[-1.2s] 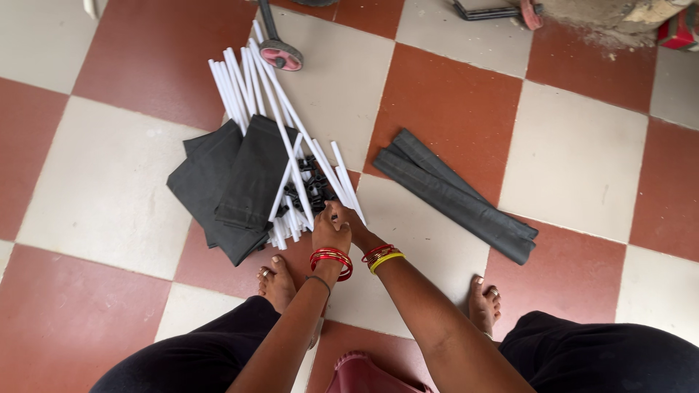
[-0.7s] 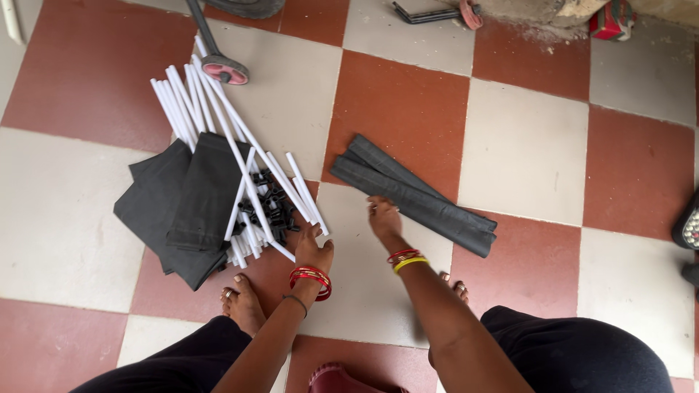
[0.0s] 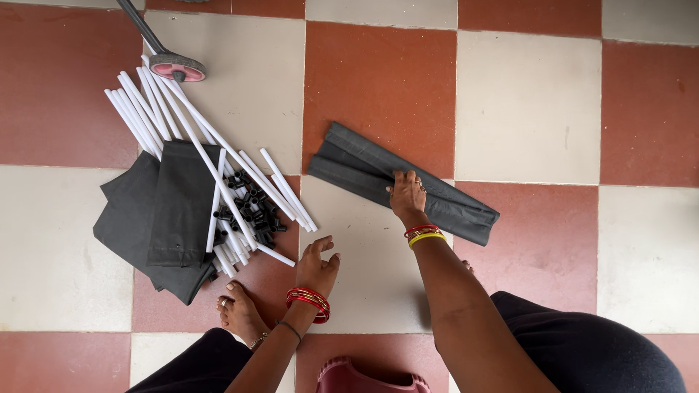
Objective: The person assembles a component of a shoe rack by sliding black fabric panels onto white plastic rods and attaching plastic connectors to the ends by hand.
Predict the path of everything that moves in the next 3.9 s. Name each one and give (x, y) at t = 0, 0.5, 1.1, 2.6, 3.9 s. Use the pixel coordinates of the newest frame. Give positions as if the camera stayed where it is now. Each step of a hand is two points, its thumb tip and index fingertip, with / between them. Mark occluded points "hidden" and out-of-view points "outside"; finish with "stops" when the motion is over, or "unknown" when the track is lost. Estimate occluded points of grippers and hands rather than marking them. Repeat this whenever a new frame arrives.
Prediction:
black fabric panel: (402, 183) (402, 190) (365, 191) (375, 244) (382, 240)
left hand: (337, 255)/(329, 238) (344, 248)/(339, 235) (334, 219)/(328, 208) (287, 214)/(253, 199) (311, 233)/(298, 204)
right hand: (387, 189)/(397, 173) (378, 184)/(389, 182) (395, 162)/(395, 144) (484, 192)/(503, 169) (464, 221)/(467, 181)

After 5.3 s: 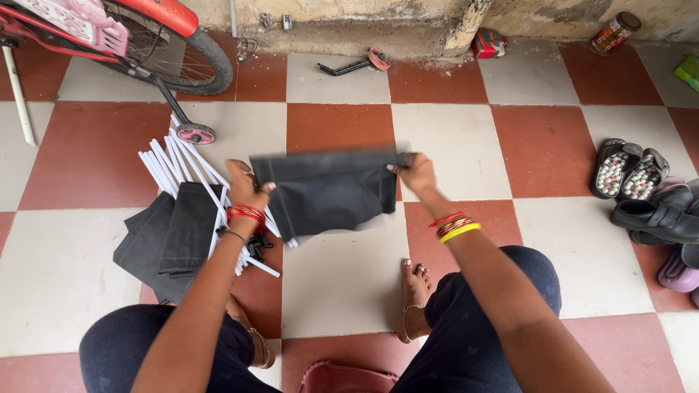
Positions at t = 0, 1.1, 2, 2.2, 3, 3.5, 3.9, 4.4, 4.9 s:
black fabric panel: (330, 193) (337, 196) (323, 176) (322, 178) (292, 211) (216, 195) (164, 208) (168, 222) (167, 226)
left hand: (277, 184)/(245, 156) (278, 181)/(275, 176) (272, 191)/(270, 189) (266, 198)/(267, 186) (258, 243)/(256, 233) (211, 237)/(197, 229) (180, 242)/(167, 253) (180, 251)/(184, 274) (224, 249)/(202, 258)
right hand: (388, 166)/(394, 159) (387, 164)/(386, 160) (388, 162)/(380, 163) (400, 155)/(383, 164) (339, 176)/(352, 164) (267, 224)/(269, 207) (248, 248)/(247, 231) (252, 254)/(251, 239) (255, 248)/(246, 231)

